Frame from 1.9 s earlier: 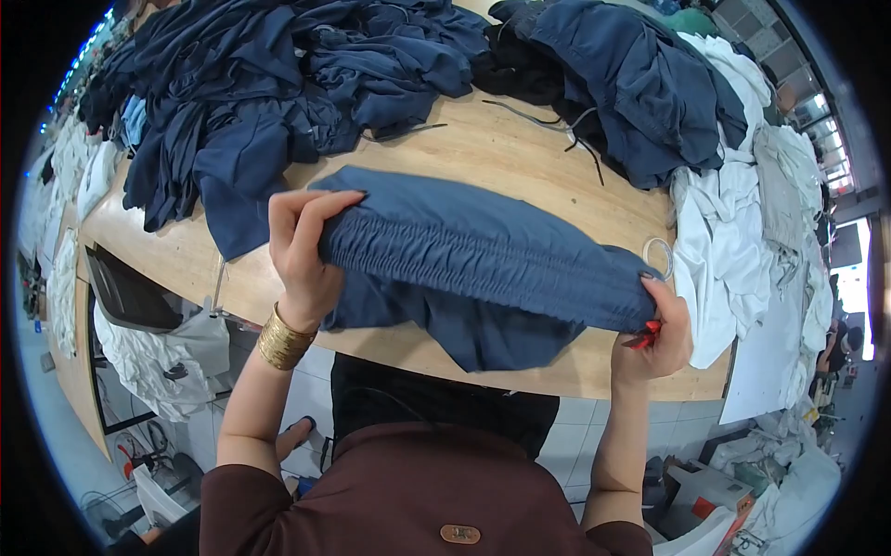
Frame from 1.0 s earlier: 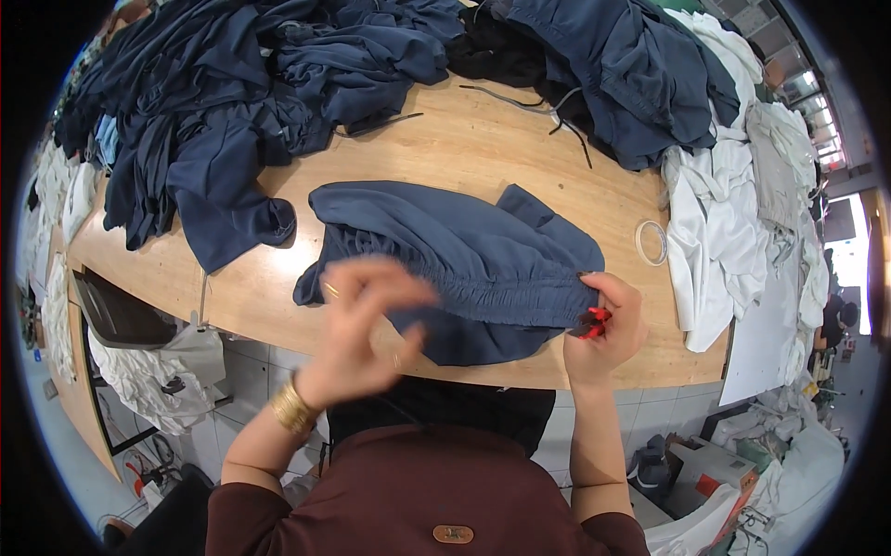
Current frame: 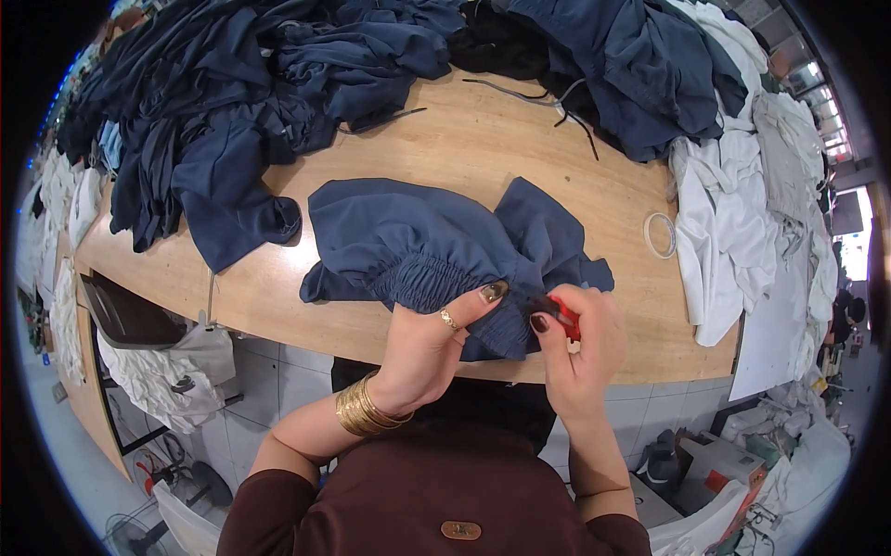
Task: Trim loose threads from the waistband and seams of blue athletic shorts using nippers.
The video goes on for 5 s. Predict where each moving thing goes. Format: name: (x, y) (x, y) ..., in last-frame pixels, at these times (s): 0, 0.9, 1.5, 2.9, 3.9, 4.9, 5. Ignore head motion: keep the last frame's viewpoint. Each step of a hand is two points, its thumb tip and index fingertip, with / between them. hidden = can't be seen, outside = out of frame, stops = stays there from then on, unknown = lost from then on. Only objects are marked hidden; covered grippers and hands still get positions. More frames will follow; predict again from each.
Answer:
blue athletic shorts: (452, 254) (455, 257) (453, 257) (456, 258) (468, 268) (497, 202) (497, 200)
red thread nippers: (560, 313) (583, 304) (561, 314) (605, 281) (452, 312) (785, 209) (788, 211)
left hand: (488, 295)/(482, 262) (494, 295)/(492, 263) (500, 296)/(496, 266) (451, 285)/(462, 240) (376, 271)/(375, 213) (259, 141)/(283, 142) (260, 144)/(284, 136)
right hand: (525, 315)/(553, 297) (550, 304)/(572, 294) (535, 313)/(566, 301) (572, 273)/(588, 255) (427, 309)/(447, 265) (765, 234)/(779, 248) (767, 236)/(782, 250)

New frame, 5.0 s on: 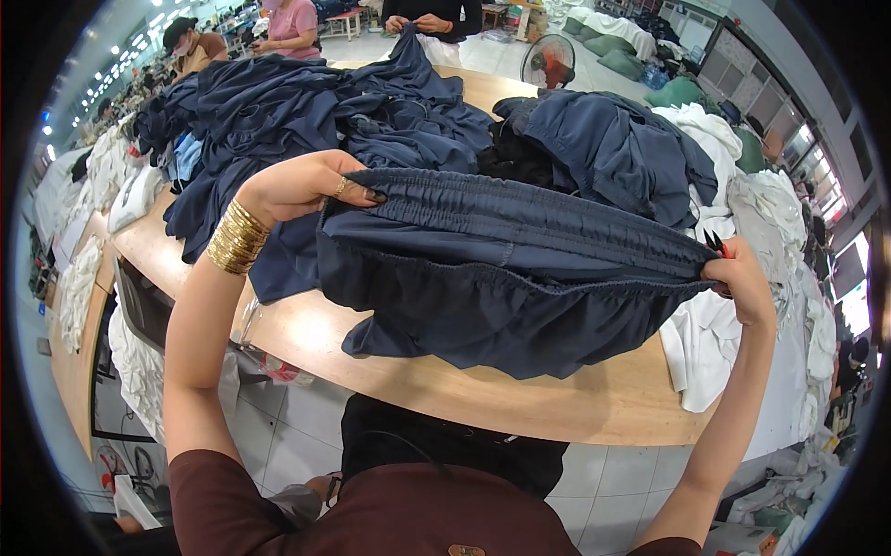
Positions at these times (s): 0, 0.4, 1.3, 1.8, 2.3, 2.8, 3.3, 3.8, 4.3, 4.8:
blue athletic shorts: (504, 271) (530, 261) (521, 235) (489, 317) (499, 296) (577, 249) (671, 71) hidden hidden hidden
blue athletic shorts: hidden hidden hidden hidden hidden hidden hidden (351, 202) (413, 145) (415, 123)
red thread nippers: (720, 247) (739, 216) (655, 357) (604, 433) (517, 400) (672, 118) (663, 200) (649, 262) (592, 204) (601, 307)
left hand: (365, 196)/(379, 196) (362, 169)/(397, 166) (351, 263)/(379, 234) (345, 361)/(359, 317) (469, 413)/(474, 372) (446, 358)/(468, 329) (413, 348)/(427, 330) (377, 226)/(361, 213) (411, 95)/(421, 101) outside
right hand: (706, 272)/(720, 278) (730, 238)/(740, 240) (648, 363)/(644, 331) (584, 432)/(592, 406) (495, 402)/(505, 394) (650, 128)/(653, 130) (697, 95)/(706, 106) (636, 260)/(633, 253) (555, 211)/(553, 179) (593, 194)/(596, 202)

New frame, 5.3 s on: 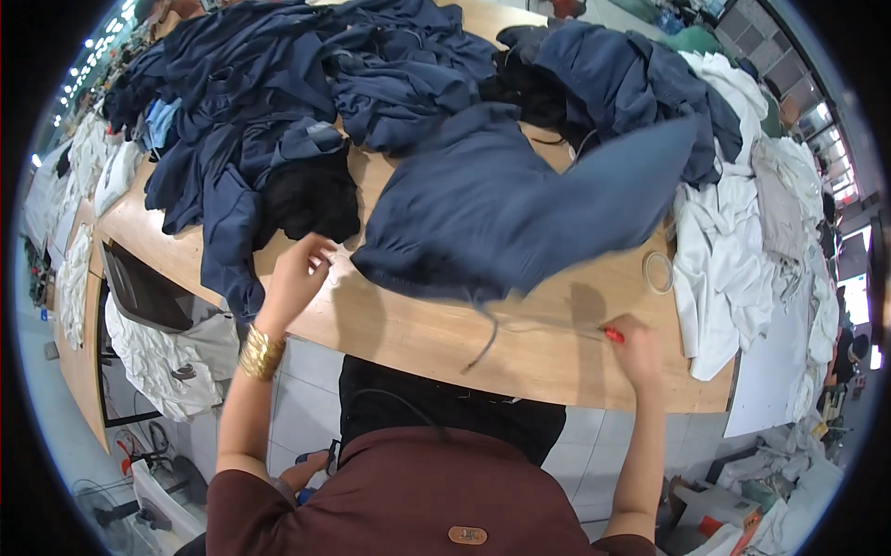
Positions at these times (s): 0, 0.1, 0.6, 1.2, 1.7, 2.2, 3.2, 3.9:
blue athletic shorts: (501, 208) (502, 236) (498, 246) (501, 256) (502, 262) (506, 258) stops
red thread nippers: (613, 335) (624, 343) (490, 350) (612, 295) (646, 303) (629, 304) (574, 336) (572, 318)
left hand: (328, 258)/(329, 249) (325, 270)/(328, 262) (262, 259)/(262, 245) (421, 272)/(413, 286) (414, 253)/(406, 275) (510, 323)/(518, 315) (504, 299)/(526, 301) (502, 297)/(525, 299)
right hand: (617, 339)/(611, 326) (619, 344)/(617, 329) (485, 354)/(487, 318) (582, 291)/(578, 291) (616, 299)/(614, 294) (597, 293)/(592, 298) (541, 314)/(547, 297) (552, 320)/(571, 307)

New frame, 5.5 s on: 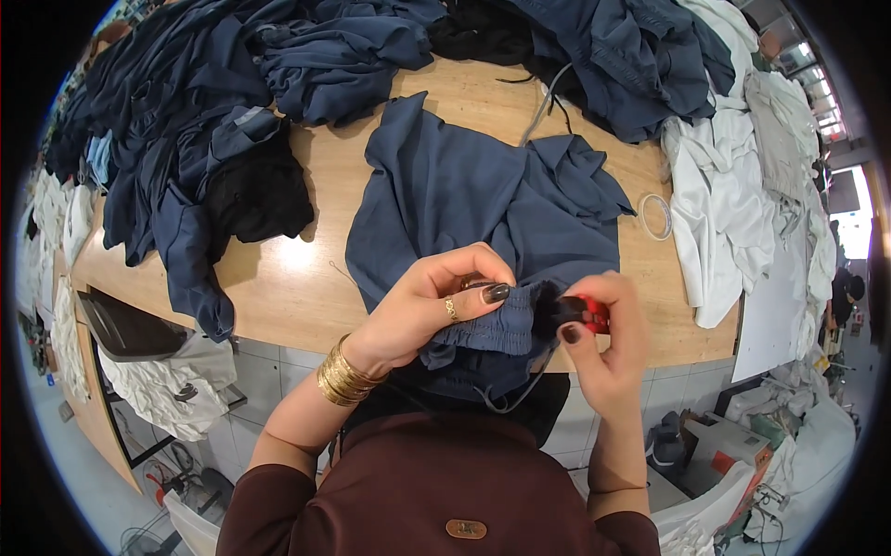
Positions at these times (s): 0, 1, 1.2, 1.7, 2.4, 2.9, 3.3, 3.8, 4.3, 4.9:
red thread nippers: (585, 313) (566, 316) (563, 316) (566, 319) (566, 322) (570, 318) (566, 322) (567, 321) (565, 321) (595, 314)
left hand: (497, 300)/(508, 295) (501, 309)/(511, 300) (496, 309)/(510, 301) (501, 313)/(513, 304) (501, 314)/(514, 304) (505, 314)/(517, 306) stops

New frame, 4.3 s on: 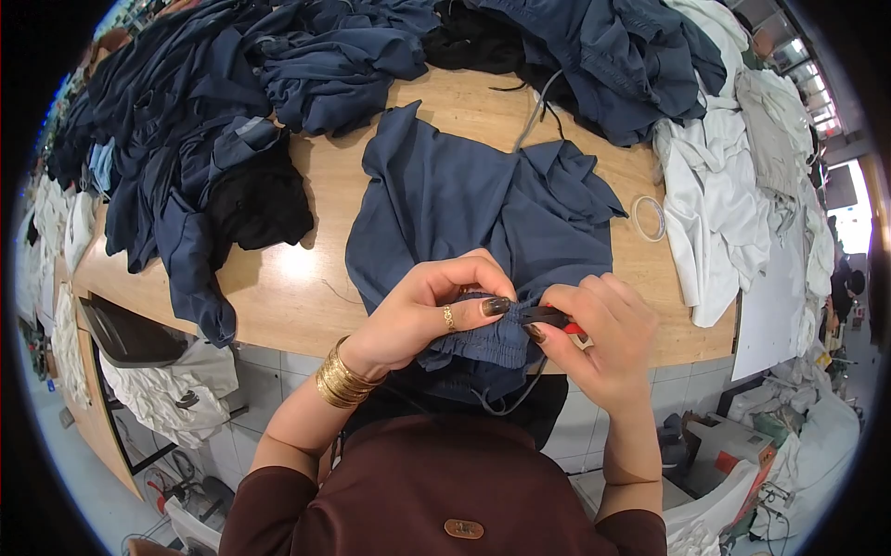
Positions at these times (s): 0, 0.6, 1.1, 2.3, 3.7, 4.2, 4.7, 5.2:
red thread nippers: (555, 318) (586, 311) (586, 307) (555, 313) (558, 312) (557, 316) stops
left hand: (494, 314)/(508, 307) (493, 314)/(505, 309) (480, 297)/(496, 294) (491, 303)/(506, 293) (491, 307)/(502, 302) (494, 308)/(501, 304) stops
right hand: (531, 329)/(553, 308) (534, 322)/(545, 307) (544, 305)/(556, 298) (550, 319)/(561, 297) (551, 323)/(566, 298) stops

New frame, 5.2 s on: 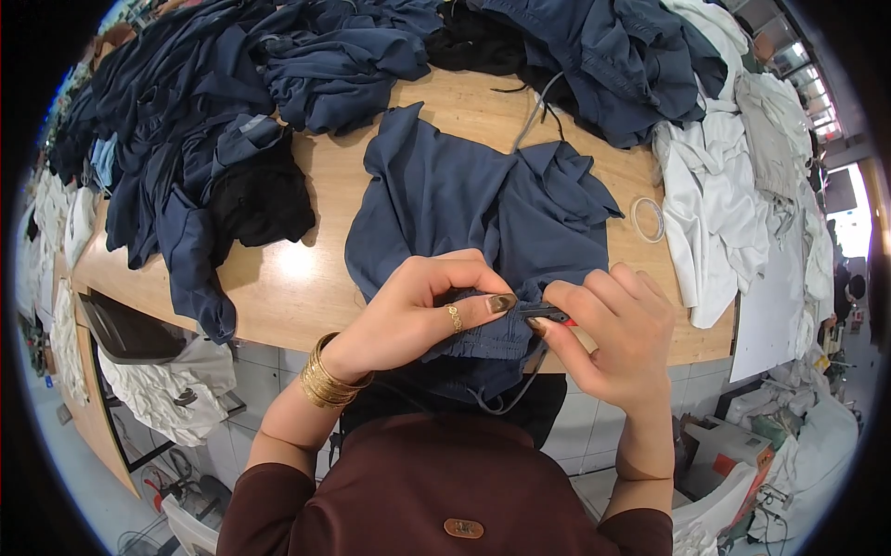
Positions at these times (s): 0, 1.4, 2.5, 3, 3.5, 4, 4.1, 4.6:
red thread nippers: (551, 313) (567, 289) (550, 302) (547, 308) (572, 302) (551, 290) (545, 298) (550, 288)
left hand: (498, 309)/(506, 310) (466, 272)/(483, 283) (478, 283)/(490, 293) (476, 279)/(489, 288) (470, 276)/(483, 287) (472, 273)/(476, 291) stops
right hand: (546, 323)/(559, 301) (533, 306)/(560, 269) (523, 306)/(555, 291) (524, 318)/(555, 295) (520, 324)/(540, 271) (523, 305)/(548, 273) (524, 309)/(547, 278) (528, 295)/(554, 268)

